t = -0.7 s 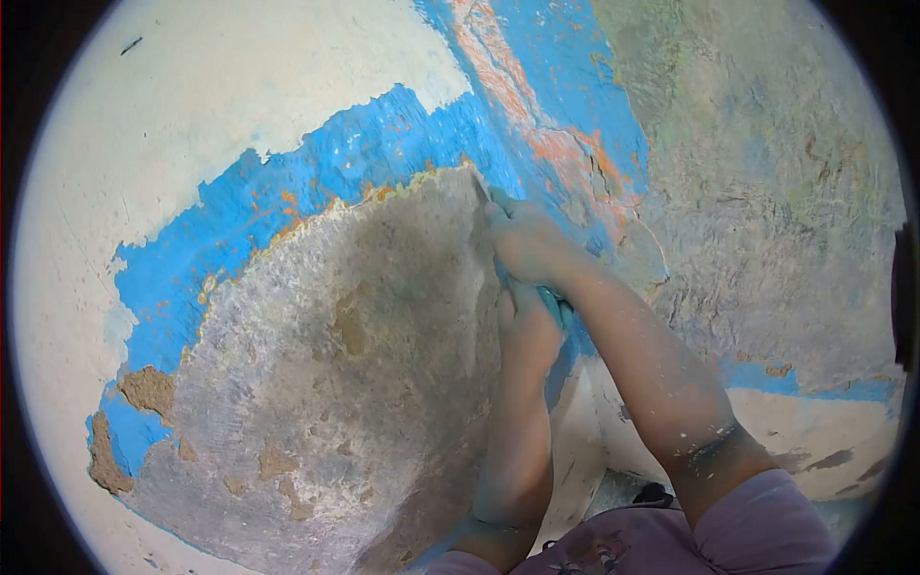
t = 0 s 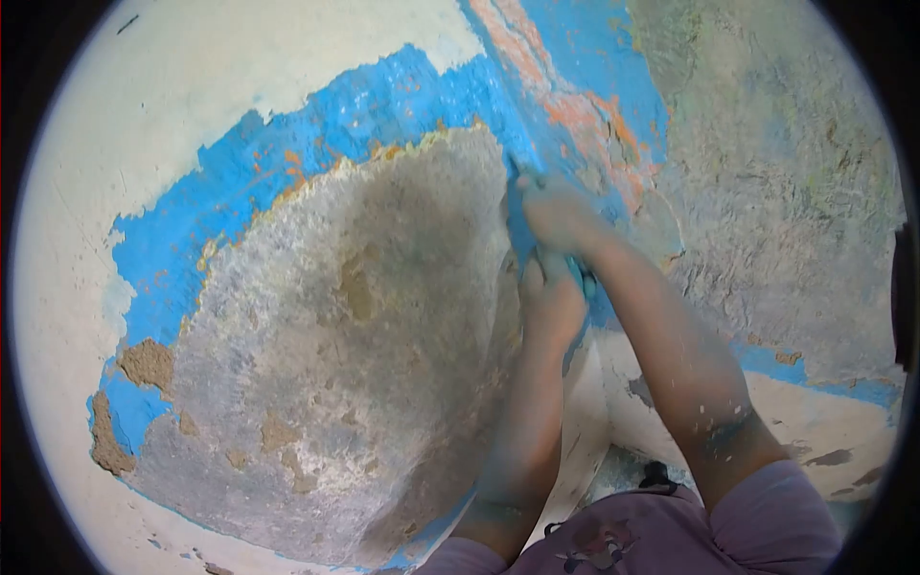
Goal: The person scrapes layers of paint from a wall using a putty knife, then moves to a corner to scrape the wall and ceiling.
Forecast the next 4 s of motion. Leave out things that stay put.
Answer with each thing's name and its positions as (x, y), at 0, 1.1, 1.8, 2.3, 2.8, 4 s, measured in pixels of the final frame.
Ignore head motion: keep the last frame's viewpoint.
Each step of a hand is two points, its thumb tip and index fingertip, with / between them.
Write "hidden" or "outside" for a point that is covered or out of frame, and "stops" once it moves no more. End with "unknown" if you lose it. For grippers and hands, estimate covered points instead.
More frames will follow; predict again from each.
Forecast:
scraping knife with teal handle: (543, 230) (534, 295) (500, 265) (499, 249) (514, 238) (534, 225)
left hand: (545, 248)/(560, 254) (542, 335)/(525, 317) (515, 302)/(485, 300) (505, 282)/(476, 269) (529, 277)/(500, 263) (560, 257)/(528, 225)
right hand: (519, 180)/(517, 185) (542, 282)/(529, 261) (517, 264)/(517, 226) (486, 260)/(487, 222) (513, 255)/(522, 207) (528, 233)/(530, 196)

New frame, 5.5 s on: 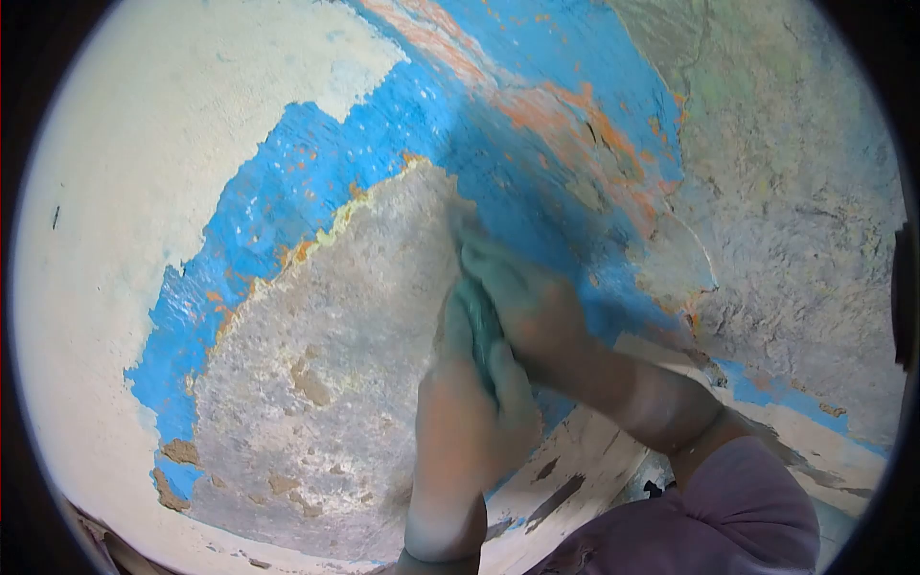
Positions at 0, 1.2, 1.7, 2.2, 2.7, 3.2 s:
scraping knife with teal handle: (473, 287) (472, 281) (467, 271) (474, 276) (479, 272) (482, 260)
left hand: (494, 348)/(466, 288) (489, 343)/(465, 280) (481, 336)/(467, 274) (490, 339)/(476, 281) (494, 335)/(483, 282) (491, 328)/(482, 276)
right hand: (484, 292)/(478, 260) (469, 276)/(472, 247) (466, 271)/(475, 244) (474, 275)/(481, 244) (475, 277)/(486, 243) (476, 262)/(493, 235)

